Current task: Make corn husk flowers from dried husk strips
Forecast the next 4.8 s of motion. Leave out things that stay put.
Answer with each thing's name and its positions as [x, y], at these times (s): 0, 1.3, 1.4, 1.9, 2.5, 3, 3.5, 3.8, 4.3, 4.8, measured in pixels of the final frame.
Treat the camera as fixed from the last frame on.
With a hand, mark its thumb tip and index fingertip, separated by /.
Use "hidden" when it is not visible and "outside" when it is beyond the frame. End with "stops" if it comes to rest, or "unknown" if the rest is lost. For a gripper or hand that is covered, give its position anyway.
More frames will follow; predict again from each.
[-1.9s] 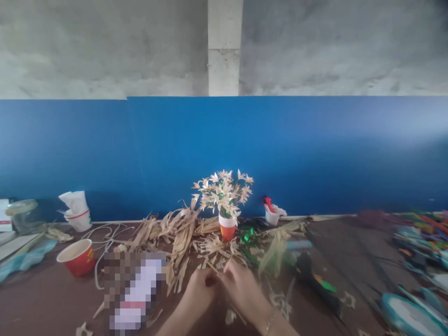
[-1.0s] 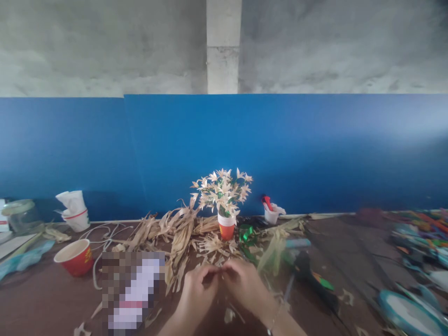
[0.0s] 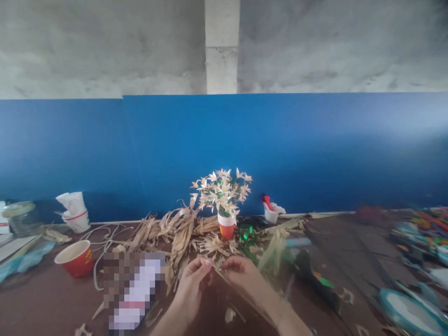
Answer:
small corn husk flower in progress: [216, 266] [221, 271] [221, 271] [221, 267] [217, 263] [220, 268] stops
left hand: [213, 261]/[210, 269] [218, 274]/[221, 279] [217, 274]/[221, 280] [217, 266]/[219, 272] [219, 267]/[219, 251] [222, 268]/[218, 285] [224, 270]/[222, 287] [225, 273]/[219, 286] [219, 280]/[227, 280] [217, 278]/[227, 280]
right hand: [222, 274]/[223, 272] [228, 273]/[224, 277] [228, 272]/[224, 276] [220, 276]/[223, 282] [218, 270]/[214, 274] [224, 267]/[220, 273] [228, 265]/[228, 277] [228, 266]/[236, 279] stops

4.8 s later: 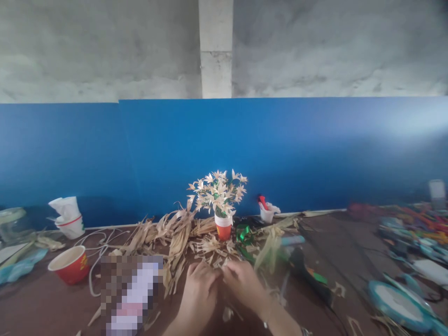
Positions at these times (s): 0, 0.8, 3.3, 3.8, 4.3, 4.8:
black hot glue gun: [305, 272] [305, 272] hidden [231, 268] [231, 267] [240, 264]
small corn husk flower in progress: [221, 268] [220, 267] [211, 260] [212, 260] [212, 260] [216, 262]
left hand: [215, 278]/[225, 280] [223, 274]/[226, 282] [211, 260]/[214, 269] [212, 260]/[214, 268] [211, 261]/[214, 266] [212, 268]/[215, 272]
right hand: [224, 267]/[235, 281] [223, 262]/[229, 272] unknown

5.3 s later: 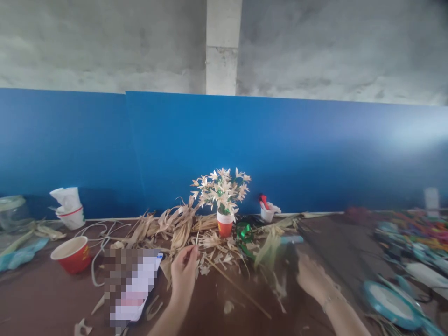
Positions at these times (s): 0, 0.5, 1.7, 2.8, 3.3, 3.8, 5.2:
small corn husk flower in progress: [197, 243] [193, 242] [189, 241] [198, 247] [203, 249] [205, 251] [208, 247]
corn husk petal: hidden hidden [203, 262] [204, 255] [205, 247] [206, 247] [209, 243]
left hand: [198, 249]/[198, 248] [194, 247]/[194, 248] [190, 247]/[191, 247] [198, 250]/[199, 253] [202, 254]/[203, 256] [204, 255]/[206, 260] [208, 253]/[208, 252]
right hand: [307, 274]/[295, 260] [209, 267]/[205, 270] [210, 270]/[203, 272] [212, 258]/[205, 262] [212, 248]/[203, 248] [212, 246]/[205, 246] [211, 239]/[209, 242]

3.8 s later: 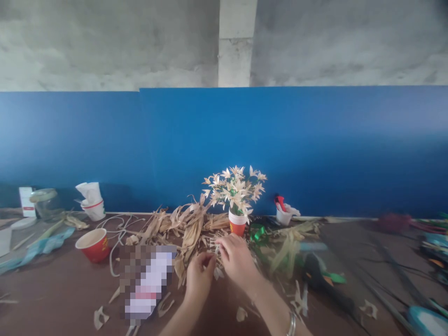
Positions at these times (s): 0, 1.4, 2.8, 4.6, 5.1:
black hot glue gun: [319, 277] [319, 277] [319, 277] [260, 256] [234, 265]
right hand: [224, 247]/[216, 246] [222, 240]/[220, 243] [221, 241]/[220, 245] [257, 258]/[253, 256] [232, 267]/[233, 270]

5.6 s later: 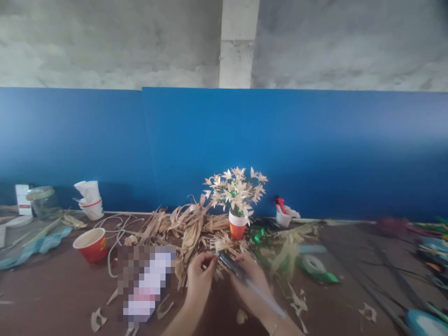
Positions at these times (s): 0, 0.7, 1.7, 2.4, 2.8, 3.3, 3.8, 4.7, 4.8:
black hot glue gun: [234, 267] [234, 267] [273, 264] [327, 276] stops
corn husk petal: hidden hidden hidden hidden [221, 260] [218, 249] [220, 251] stops
right hand: [235, 273]/[232, 273] [236, 273]/[233, 273] [282, 275]/[271, 265] [248, 262]/[244, 268] [226, 272]/[221, 271] [230, 252]/[220, 250] [228, 253]/[223, 256] [228, 254]/[225, 259] [228, 254]/[225, 259]

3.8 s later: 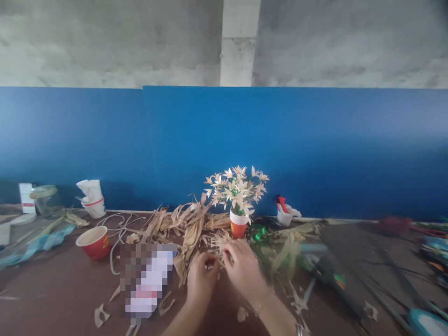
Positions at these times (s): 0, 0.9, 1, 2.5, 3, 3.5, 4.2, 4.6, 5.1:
black hot glue gun: [327, 273] [327, 273] [327, 273] hidden [328, 276] [243, 261] [230, 266] stops
small corn husk flower in progress: [219, 253] [220, 254] [220, 253] [217, 244] [217, 244] stops
left hand: [215, 261]/[217, 263] [216, 261]/[218, 265] [216, 261]/[219, 265] [216, 252]/[216, 255] stops

